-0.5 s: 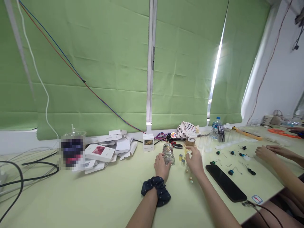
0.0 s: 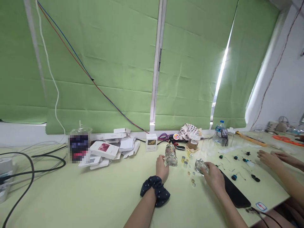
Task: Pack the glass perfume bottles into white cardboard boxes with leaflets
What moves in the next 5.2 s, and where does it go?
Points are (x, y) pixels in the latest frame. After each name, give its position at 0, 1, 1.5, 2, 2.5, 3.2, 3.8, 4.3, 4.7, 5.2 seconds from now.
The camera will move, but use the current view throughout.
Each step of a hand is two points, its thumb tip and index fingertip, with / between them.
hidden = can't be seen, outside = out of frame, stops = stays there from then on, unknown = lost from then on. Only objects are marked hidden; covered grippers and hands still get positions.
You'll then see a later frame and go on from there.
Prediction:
round glass perfume bottle: (201, 167) (173, 167) (174, 171) stops
white perfume box with yellow picture: (152, 143) (150, 139) (135, 174) (114, 181) (115, 186) (114, 193) (106, 182) (106, 184) stops
left hand: (167, 163)/(165, 157) (151, 147)/(154, 141) (135, 171)/(136, 156) (122, 187)/(118, 165) (119, 194)/(123, 171) (114, 201)/(119, 180) (110, 174)/(103, 174) (110, 176)/(105, 173) (110, 176)/(103, 174) (111, 176)/(101, 176)
right hand: (203, 166)/(204, 164) (178, 167)/(177, 160) (139, 172)/(136, 166) (118, 177)/(119, 178) (121, 183)/(122, 178) (124, 194)/(126, 184) (114, 191)/(120, 182) (115, 190)/(121, 179) (116, 190)/(122, 179) (118, 191)/(125, 179)

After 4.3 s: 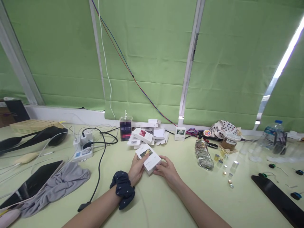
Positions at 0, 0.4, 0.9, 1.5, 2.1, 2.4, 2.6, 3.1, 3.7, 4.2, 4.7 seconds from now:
white perfume box with yellow picture: (149, 158) (150, 159) (150, 159) (154, 155) (158, 151) (156, 143) (147, 134) (148, 128) (148, 120) stops
white cardboard insert: hidden hidden hidden hidden hidden (158, 162) (159, 158) (163, 156) (165, 152) (153, 131) (161, 123)
round glass perfume bottle: hidden hidden hidden hidden hidden hidden hidden hidden hidden (163, 160) (170, 159)
gold bottle cap: hidden hidden hidden hidden hidden hidden hidden hidden hidden (159, 150) (170, 147)
left hand: (150, 153)/(145, 150) (150, 154)/(144, 151) (150, 153)/(142, 152) (158, 156)/(155, 152) (159, 152)/(151, 144) (156, 143)/(148, 135) (149, 137)/(141, 131) unknown
right hand: (156, 165)/(158, 158) (156, 165)/(159, 158) (157, 166)/(161, 159) (161, 165)/(165, 158) (160, 165)/(159, 160) (162, 155)/(158, 154) (163, 155)/(160, 155) (168, 153)/(167, 155) (170, 151)/(167, 150) (165, 152)/(165, 154) (171, 153)/(168, 153)

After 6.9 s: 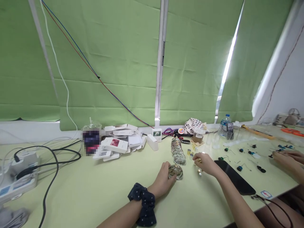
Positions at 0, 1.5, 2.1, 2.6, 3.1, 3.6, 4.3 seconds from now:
white cardboard insert: (152, 142) (143, 139) (145, 143) stops
gold bottle cap: (197, 161) (210, 167) stops
white perfume box with green picture: (157, 135) (156, 136) (148, 149) (136, 174) (137, 178) (131, 176) (134, 172)
left hand: (174, 176)/(172, 172) (140, 147)/(144, 143) (138, 161)/(133, 146) (141, 190)/(138, 164) (137, 196)/(135, 169) (129, 190)/(130, 165) (136, 165)/(139, 162)
right hand: (196, 162)/(193, 161) (156, 134)/(155, 128) (153, 148)/(150, 143) (142, 174)/(140, 162) (143, 179)/(141, 166) (138, 180)/(137, 178) (140, 168)/(138, 171)

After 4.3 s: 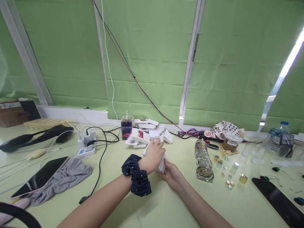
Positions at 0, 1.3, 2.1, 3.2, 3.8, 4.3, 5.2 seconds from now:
white perfume box with green picture: (158, 160) (153, 154) (168, 154) (144, 178) (153, 176) stops
white cardboard insert: hidden (168, 165) (167, 166) (167, 166) (167, 166) (167, 166) (167, 156)
gray cloth: (64, 178) (64, 178) (64, 178) (93, 180) (101, 155) (211, 217) (204, 217)
left hand: (161, 154)/(163, 153) (152, 162)/(155, 146) (123, 152)/(121, 144) (89, 174)/(88, 173) (105, 155)/(94, 157) (199, 206)/(197, 209) (163, 151)/(160, 156)
right hand: (163, 158)/(161, 160) (172, 160)/(178, 156) (164, 161)/(174, 146) (150, 192)/(150, 169) (179, 166)/(180, 173) (179, 130)/(179, 132) (172, 159)/(168, 160)

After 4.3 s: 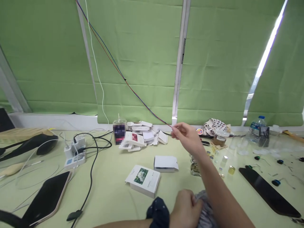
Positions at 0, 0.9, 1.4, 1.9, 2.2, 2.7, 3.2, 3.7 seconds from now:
white cardboard insert: (166, 163) (162, 158) (159, 156) (149, 145) (152, 134) (155, 133) stops
round glass perfume bottle: hidden (162, 163) (162, 163) (167, 156) (166, 156) (166, 155) (168, 156) (173, 156)
gray cloth: (207, 210) (200, 212) stops
left hand: (195, 202)/(193, 205) (158, 153)/(155, 158) (156, 156)/(154, 160) (142, 146)/(145, 139) (145, 134)/(146, 129) (166, 160)/(168, 152) (168, 159)/(166, 157) (175, 158)/(175, 153)
right hand: (172, 131)/(173, 132) (167, 160)/(164, 161) (161, 171)/(162, 159) (168, 159)/(163, 152) (169, 157)/(162, 149) (167, 152)/(164, 149) (175, 139)/(171, 137) (171, 142)/(171, 144)

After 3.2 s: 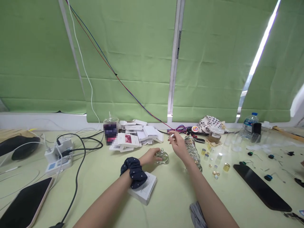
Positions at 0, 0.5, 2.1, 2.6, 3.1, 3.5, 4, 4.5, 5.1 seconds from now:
white perfume box with green picture: (144, 187) (144, 187) (144, 187) (144, 187) (143, 163) (127, 159) (125, 162) (132, 122) (145, 143)
round glass perfume bottle: (162, 156) (168, 155) (173, 155) stops
silver bottle cap: (172, 136) hidden (227, 172) (227, 175) (227, 179) stops
left hand: (163, 159)/(161, 157) (170, 158)/(170, 152) unknown
right hand: (170, 138)/(166, 136) (166, 141)/(166, 144) (221, 170)/(224, 170) (203, 165)/(203, 163) (148, 179)/(154, 156) (142, 168)/(149, 152) (142, 174)/(146, 165) (144, 192)/(144, 194) (150, 172)/(149, 156)

